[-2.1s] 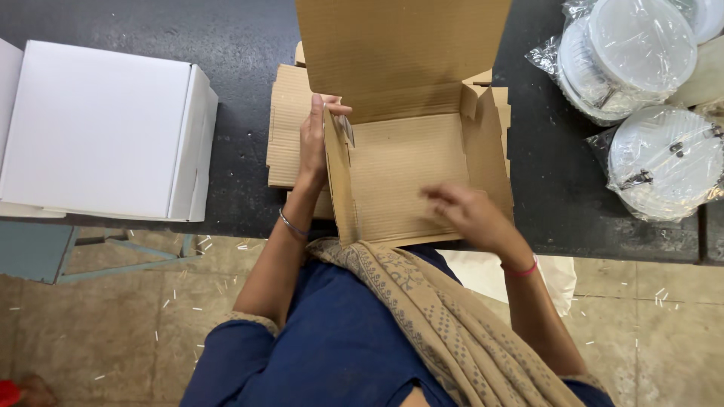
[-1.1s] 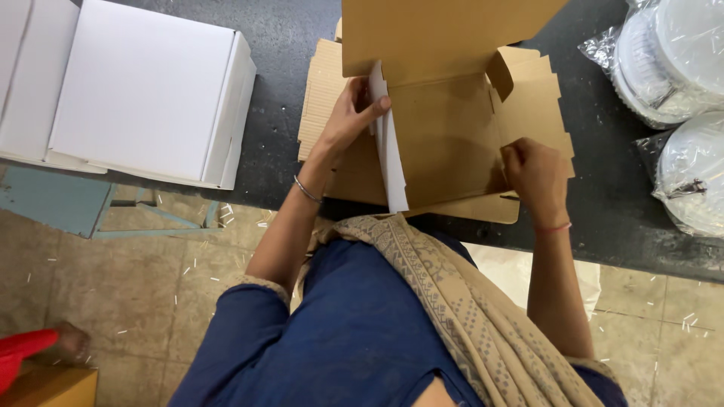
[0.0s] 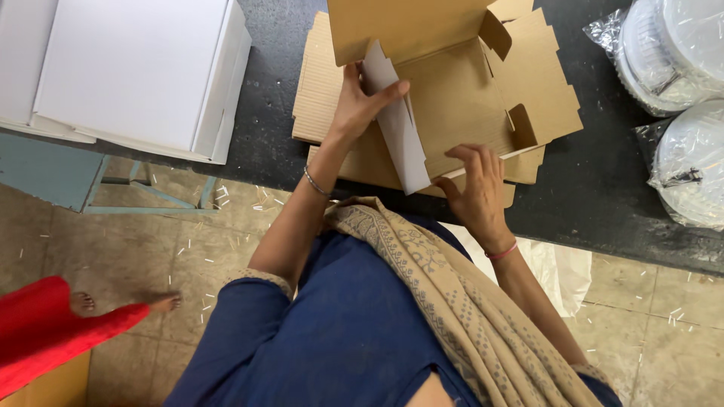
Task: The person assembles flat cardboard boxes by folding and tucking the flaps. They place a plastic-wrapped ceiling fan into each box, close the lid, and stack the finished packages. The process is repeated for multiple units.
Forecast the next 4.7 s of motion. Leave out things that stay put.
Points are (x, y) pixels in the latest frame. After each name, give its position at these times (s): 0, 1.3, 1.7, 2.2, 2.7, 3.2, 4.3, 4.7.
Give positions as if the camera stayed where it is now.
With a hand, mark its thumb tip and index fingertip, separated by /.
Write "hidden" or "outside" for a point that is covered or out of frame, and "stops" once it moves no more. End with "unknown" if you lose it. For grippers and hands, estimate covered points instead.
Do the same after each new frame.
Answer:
white and brown folding cardboard box: (450, 99) (449, 102) (446, 100) (466, 81) (465, 81) (420, 90) (412, 74) (403, 69)
left hand: (404, 88)/(368, 46) (417, 92)/(365, 59) (392, 88)/(363, 59) (439, 166)/(436, 139) (435, 142)/(423, 132) (331, 59)/(352, 29) (408, 157)/(386, 138) (387, 161)/(389, 127)
right hand: (436, 179)/(450, 153) (441, 189)/(454, 167) (399, 186)/(426, 147) (473, 162)/(465, 142) (452, 157)/(456, 149) (431, 179)/(434, 164) (491, 140)/(473, 107) (486, 142)/(464, 104)

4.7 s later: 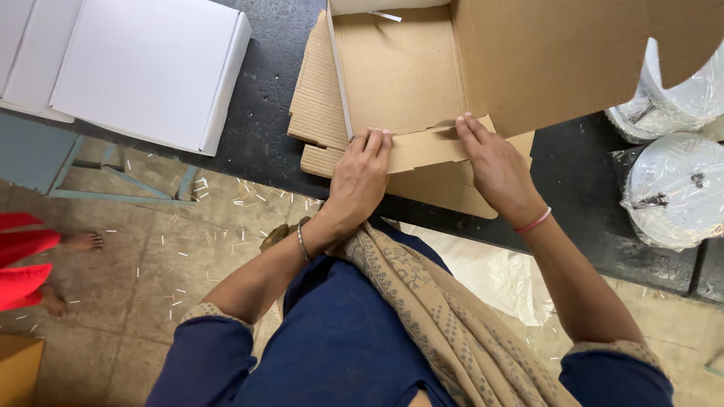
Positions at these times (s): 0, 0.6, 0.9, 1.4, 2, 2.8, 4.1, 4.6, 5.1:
white and brown folding cardboard box: (405, 77) (405, 72) (403, 71) (402, 73) (401, 65) (401, 68) (428, 99) (428, 103) (422, 111)
round white plastic-wrapped fan: (679, 90) (679, 90) (679, 90) (679, 90) (679, 90) (679, 90) (679, 90) (704, 80) (641, 122)
left hand: (382, 165)/(387, 132) (394, 150)/(386, 148) (388, 161)/(386, 146) (395, 155)/(387, 144) (390, 113)/(383, 89) (412, 134)/(396, 123) (381, 84)/(383, 78) (333, 80)/(312, 50) (353, 126)/(350, 92)
right hand: (478, 153)/(461, 116) (465, 134)/(455, 121) (482, 140)/(454, 122) (491, 149)/(462, 123) (474, 98)/(448, 79) (425, 132)/(431, 116) (597, 86)/(636, 61) (689, 62)/(695, 42) (701, 135)/(697, 108)

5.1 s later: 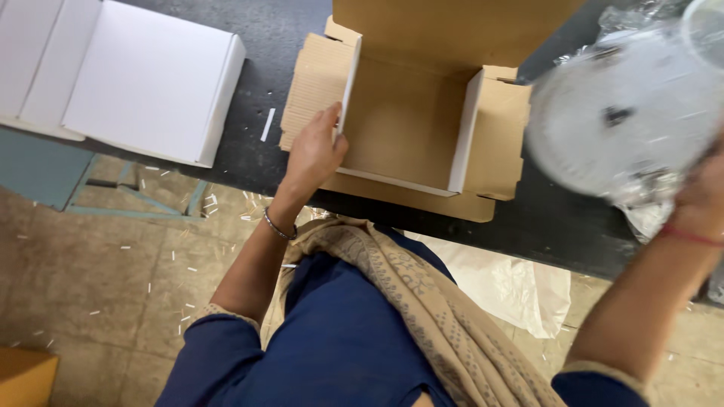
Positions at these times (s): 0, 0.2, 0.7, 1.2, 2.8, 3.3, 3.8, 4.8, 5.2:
white and brown folding cardboard box: (407, 119) (401, 116) (423, 119) (418, 108) (449, 18) (454, 21) (449, 13) (445, 22) (450, 24)
round white plastic-wrapped fan: (622, 119) (477, 133) (415, 117) (415, 117) hidden hidden hidden hidden hidden
left hand: (340, 136)/(337, 104) (349, 136)/(333, 96) (364, 8)/outside outside unknown
right hand: (692, 130)/(685, 103) (556, 129)/(551, 104) (544, 88)/(549, 73) (550, 21)/outside (566, 11)/outside outside (554, 25)/outside (563, 7)/outside (559, 11)/outside

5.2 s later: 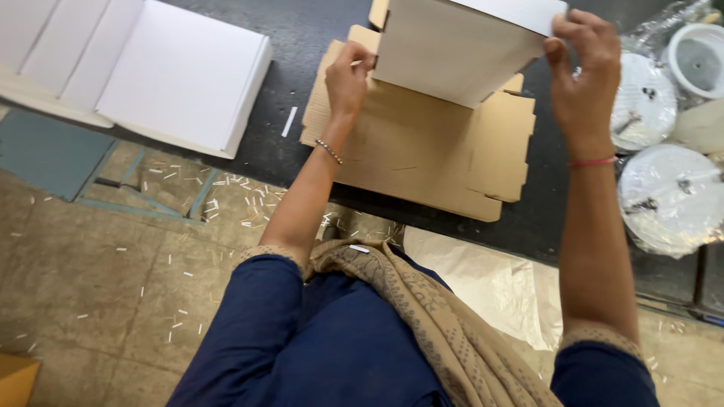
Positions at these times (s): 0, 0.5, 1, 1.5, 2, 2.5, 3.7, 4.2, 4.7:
white and brown folding cardboard box: (458, 47) (453, 81) (401, 102) (205, 66) (188, 79) (169, 64) stops
white and brown folding cardboard box: (424, 130) (424, 130) (424, 130) (424, 130) (424, 130) (424, 130) (474, 103) (448, 86) (432, 74)
left hand: (366, 52)/(365, 53) (330, 104)/(321, 97) (296, 127)/(292, 126) (280, 217)/(277, 215) (245, 164)/(191, 147) (255, 168)/(220, 141) (323, 136)/(320, 120) (404, 154)/(390, 118) (401, 136)/(385, 116)
right hand: (549, 41)/(557, 24) (543, 92)/(510, 85) (464, 115)/(450, 110) (276, 83)/(290, 73) (247, 87)/(277, 72) (451, 112)/(488, 97) (551, 190)/(543, 172) (467, 163)/(485, 141) (461, 130)/(447, 127)

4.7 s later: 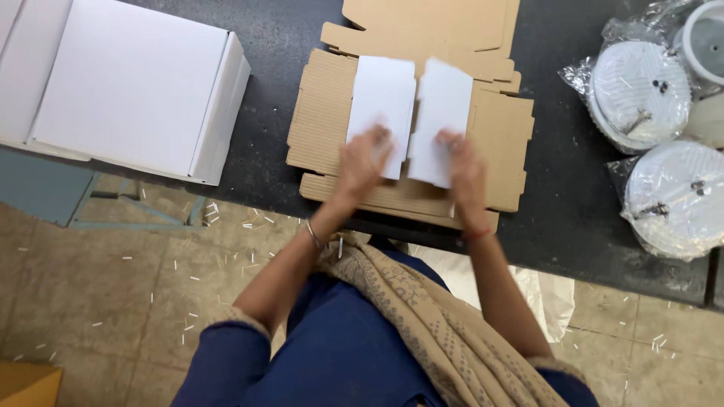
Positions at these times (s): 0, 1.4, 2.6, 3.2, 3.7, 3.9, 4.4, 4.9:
white and brown folding cardboard box: (416, 96) (414, 124) (408, 137) (416, 120) (412, 134) (414, 129) (429, 130) (433, 132)
left hand: (391, 147)/(374, 124) (359, 22)/(370, 50) (357, 199)/(355, 172) (336, 24)/(360, 26) (332, 43)/(363, 60) (350, 62)/(353, 54) (381, 94)/(361, 72) (386, 100)/(362, 74)
right hand: (454, 140)/(440, 134) (495, 54)/(477, 72) (400, 220)/(392, 201) (422, 201)/(411, 195) (416, 203)/(408, 198) (424, 199)/(418, 194) (427, 197)/(418, 190) (397, 206)/(391, 172)

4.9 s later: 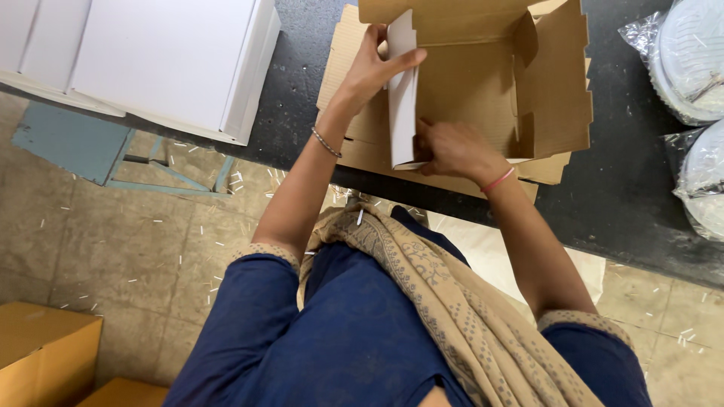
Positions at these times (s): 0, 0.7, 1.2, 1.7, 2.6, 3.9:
white and brown folding cardboard box: (469, 90) (476, 91) (498, 72) (490, 71) (431, 78) (472, 75)
left hand: (420, 56)/(394, 30) (402, 65)/(383, 30) (462, 123)/(457, 105) (452, 125)/(443, 113) (452, 127)/(438, 117) (452, 146)/(445, 139)
right hand: (425, 171)/(420, 136) (411, 154)/(422, 121) (478, 142)/(478, 124) (468, 140)/(477, 135) (546, 101)/(527, 88) (532, 149)/(514, 139)

